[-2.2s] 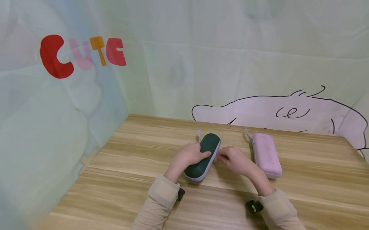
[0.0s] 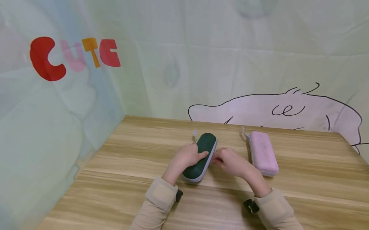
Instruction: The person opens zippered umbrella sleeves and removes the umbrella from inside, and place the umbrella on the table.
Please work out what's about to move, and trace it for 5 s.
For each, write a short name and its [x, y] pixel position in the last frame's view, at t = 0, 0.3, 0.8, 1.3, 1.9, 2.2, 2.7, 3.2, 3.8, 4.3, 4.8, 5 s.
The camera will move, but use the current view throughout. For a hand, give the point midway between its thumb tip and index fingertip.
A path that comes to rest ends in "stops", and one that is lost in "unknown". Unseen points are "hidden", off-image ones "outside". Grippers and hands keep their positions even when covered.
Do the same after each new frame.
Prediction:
left hand: [194, 150] [194, 151] [195, 152] [195, 152] [195, 153] [195, 152] [195, 152] [195, 152] [190, 143] [195, 138] [201, 154] [201, 156]
right hand: [204, 161] [205, 162] [205, 165] [205, 167] [204, 170] [204, 171] [204, 173] [204, 175] [203, 176] [205, 175] [208, 172] [209, 171]

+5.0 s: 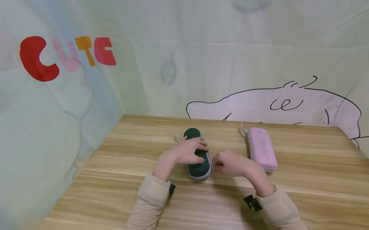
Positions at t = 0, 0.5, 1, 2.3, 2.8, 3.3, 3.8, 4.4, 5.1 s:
right hand: [207, 169] [211, 166] [213, 164] [214, 164] [216, 164] stops

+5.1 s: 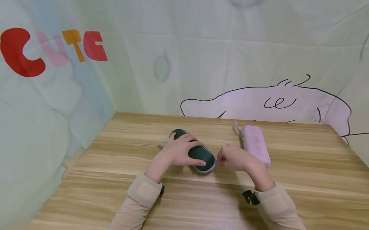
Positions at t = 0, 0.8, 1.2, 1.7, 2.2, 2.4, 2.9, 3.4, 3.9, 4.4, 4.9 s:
left hand: [197, 153] [197, 152] [197, 151] [196, 150] [196, 149] [196, 149] [196, 149] [197, 149] [191, 153] [184, 151] [184, 149]

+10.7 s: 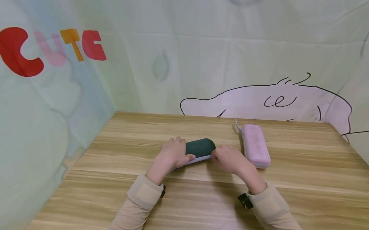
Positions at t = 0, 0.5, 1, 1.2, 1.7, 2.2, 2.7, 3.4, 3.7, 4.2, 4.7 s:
right hand: [210, 160] [209, 159] [211, 160] [211, 160] [209, 159] [207, 159] [207, 159] [205, 160] [206, 160] [202, 162] [200, 163]

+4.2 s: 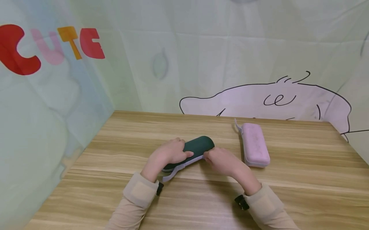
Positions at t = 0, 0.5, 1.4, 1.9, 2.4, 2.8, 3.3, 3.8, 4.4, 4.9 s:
dark green zippered umbrella case: [189, 154] [189, 153] [188, 153] [188, 154] [188, 156] [189, 157] [191, 156] [187, 150] [189, 148] [192, 145]
right hand: [201, 161] [199, 162] [194, 164] [193, 164] [196, 163] [201, 156] [202, 148] [201, 143] [204, 139] [205, 139]

